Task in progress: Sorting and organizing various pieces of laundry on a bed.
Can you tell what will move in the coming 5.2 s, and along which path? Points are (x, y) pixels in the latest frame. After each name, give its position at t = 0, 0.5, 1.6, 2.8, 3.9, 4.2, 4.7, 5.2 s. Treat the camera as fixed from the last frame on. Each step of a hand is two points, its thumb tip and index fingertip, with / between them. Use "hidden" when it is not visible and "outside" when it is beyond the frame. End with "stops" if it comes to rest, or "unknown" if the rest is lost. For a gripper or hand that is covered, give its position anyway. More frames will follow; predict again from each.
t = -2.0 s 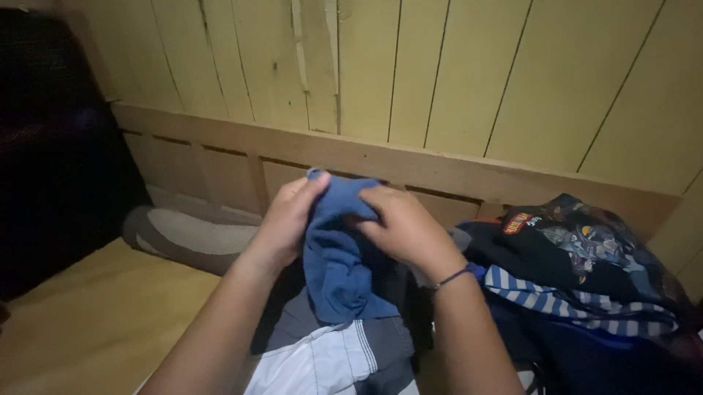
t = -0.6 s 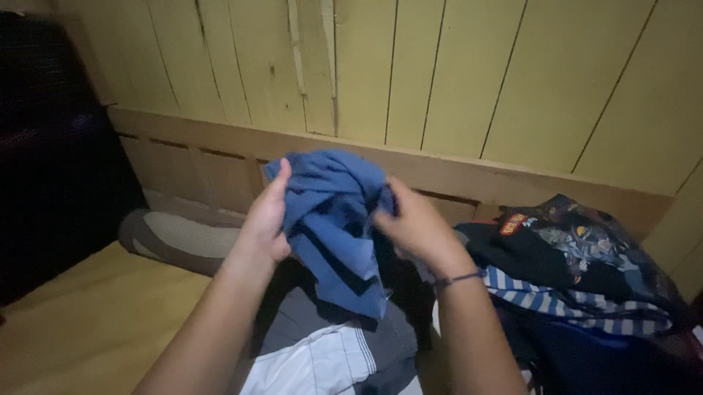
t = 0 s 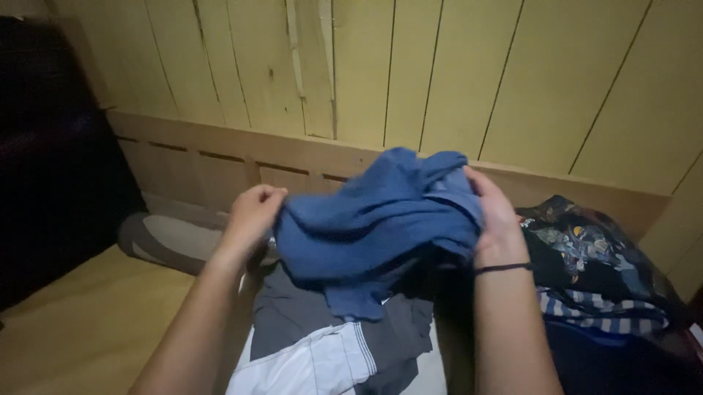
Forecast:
blue T-shirt with game controller print: (376, 225) (381, 237) (359, 234) (392, 238) (412, 210) (361, 205) (312, 208) (333, 198)
left hand: (281, 188)/(284, 195) (358, 219)/(354, 214) (320, 212)/(304, 157) (316, 217)/(325, 159) (278, 164)/(295, 152) (207, 149)/(196, 126) (233, 161)/(207, 122) (305, 189)/(319, 154)
right hand: (465, 167)/(444, 166) (408, 175)/(390, 182) (405, 201)/(419, 172) (482, 162)/(466, 167) (599, 138)/(578, 132) (497, 152)/(482, 151) (386, 226)/(385, 218) (349, 242)/(365, 147)

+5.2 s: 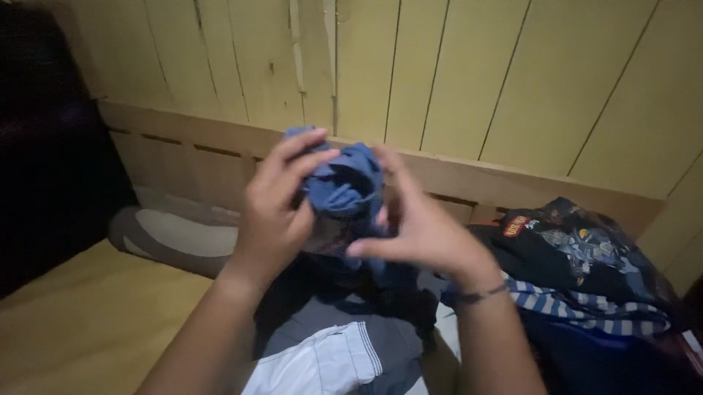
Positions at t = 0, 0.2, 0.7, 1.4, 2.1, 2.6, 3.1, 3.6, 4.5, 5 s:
blue T-shirt with game controller print: (343, 197) (328, 192) (345, 182) (605, 149) (604, 215) (603, 241) (585, 244) (569, 242) (540, 237) (540, 237)
gray and white shorts: (327, 326) (327, 326) (327, 326) (327, 326) (327, 326) (327, 326) (327, 326) (327, 326) (317, 291) (296, 288)
dark gray T-shirt with light blue print: hidden hidden hidden hidden hidden hidden hidden hidden (391, 313) (376, 322)
left hand: (315, 188)/(332, 153) (315, 178)/(311, 147) (215, 134)/(207, 119) (395, 235)/(402, 204) (525, 214)/(492, 170) (570, 267)/(566, 227) (547, 267)/(533, 226) (526, 265)/(513, 229) (372, 252)/(385, 230) (325, 241)/(348, 208)
right hand: (358, 242)/(374, 148) (329, 266)/(320, 224) (422, 204)/(412, 180) (638, 152)/(694, 108) (627, 203)/(646, 189) (595, 214)/(611, 214) (597, 219)/(609, 218) (595, 224)/(600, 211) (444, 288)/(423, 259) (403, 284)/(389, 260)

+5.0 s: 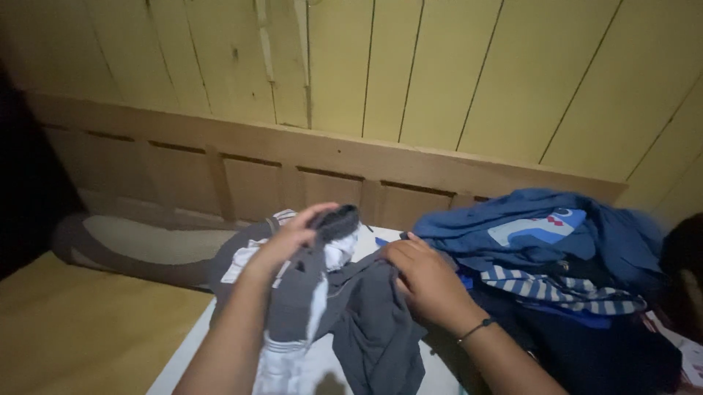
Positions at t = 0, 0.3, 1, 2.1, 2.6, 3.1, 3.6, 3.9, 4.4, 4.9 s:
gray and white shorts: (291, 302) (289, 307) (310, 327) stops
dark gray T-shirt with light blue print: (373, 324) (363, 306) (371, 200) (328, 255) (346, 249) (336, 262) (354, 251) (345, 220) (346, 250) (345, 257)
left hand: (312, 243)/(333, 206) (326, 241)/(354, 219) (350, 210)/(360, 203) (313, 230)/(322, 225) (277, 197)/(265, 187) (342, 253)/(331, 248) (313, 231)/(328, 224) (274, 185)/(286, 160) (310, 187)/(307, 188) (363, 243)/(350, 242)
right hand: (398, 282)/(382, 259) (380, 246)/(378, 223) (394, 193)/(390, 195) (359, 267)/(365, 228) (380, 247)/(395, 221) (374, 255)/(380, 232) (398, 246)/(399, 242) (400, 245)/(403, 232) (370, 255)/(391, 229) (353, 262)/(371, 244)

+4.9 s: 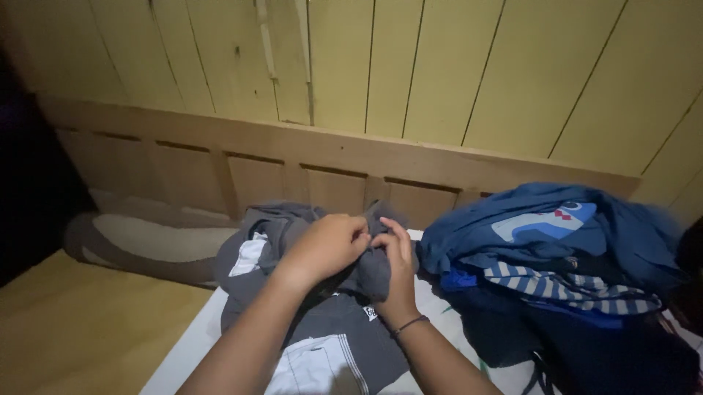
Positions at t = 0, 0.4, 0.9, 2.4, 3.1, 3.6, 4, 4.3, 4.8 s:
dark gray T-shirt with light blue print: (351, 255) (350, 254) (349, 262) (417, 241) (411, 243) (446, 262) (368, 255) (336, 239) (374, 227)
left hand: (369, 241)/(356, 239) (360, 245)/(350, 244) (367, 247)/(358, 248) (427, 246)/(409, 239) (407, 239)/(395, 239) (478, 384)/(479, 370) (332, 223)/(331, 201) (248, 221)/(241, 213) (401, 268)/(412, 211)
right hand: (360, 260)/(377, 241) (372, 242)/(371, 248) (377, 236)/(366, 250) (415, 249)/(401, 240) (397, 228)/(393, 207) (440, 204)/(415, 189) (358, 245)/(350, 250) (408, 181)/(393, 159) (488, 173)/(463, 123)

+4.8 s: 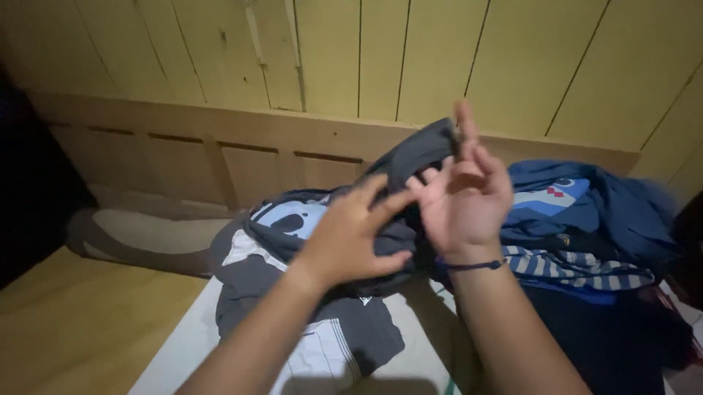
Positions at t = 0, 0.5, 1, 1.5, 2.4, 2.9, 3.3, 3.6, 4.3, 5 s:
dark gray T-shirt with light blue print: (368, 208) (392, 180) (389, 190) (340, 231) (313, 195) (342, 168) (338, 221) (333, 216) (337, 228) (335, 245)
left hand: (396, 248)/(406, 191) (302, 197)/(321, 180) (354, 184)/(352, 163) (306, 171)/(318, 146) (235, 123)/(270, 128) (297, 154)/(306, 132) (330, 219)/(327, 211) (319, 229)/(330, 224) (356, 258)/(356, 231) (358, 272)/(357, 240)
right hand: (480, 149)/(456, 100) (589, 141)/(575, 88) (378, 213)/(374, 150) (386, 230)/(375, 218) (313, 276)/(333, 230) (409, 206)/(402, 208) (361, 242)/(381, 218) (355, 251)/(351, 223) (362, 248)/(354, 235) (336, 249)/(332, 228)

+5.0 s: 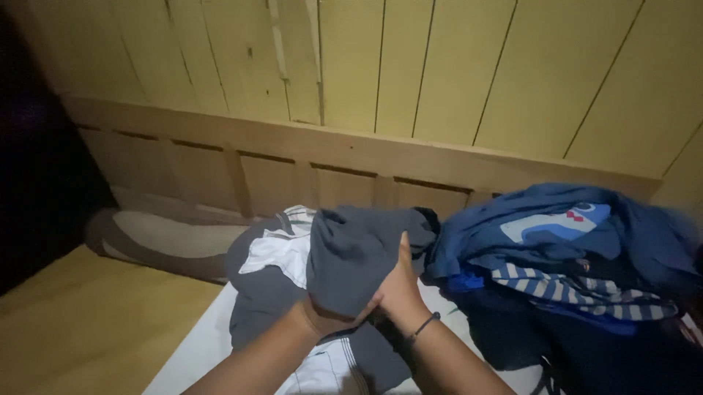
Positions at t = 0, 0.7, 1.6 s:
dark gray T-shirt with light blue print: (357, 252) (363, 236) (362, 248)
left hand: (380, 281)/(380, 249) (379, 258)/(371, 244) (380, 270)/(380, 236)
right hand: (357, 256)/(354, 236) (367, 267)/(377, 259) (362, 257)/(361, 236)

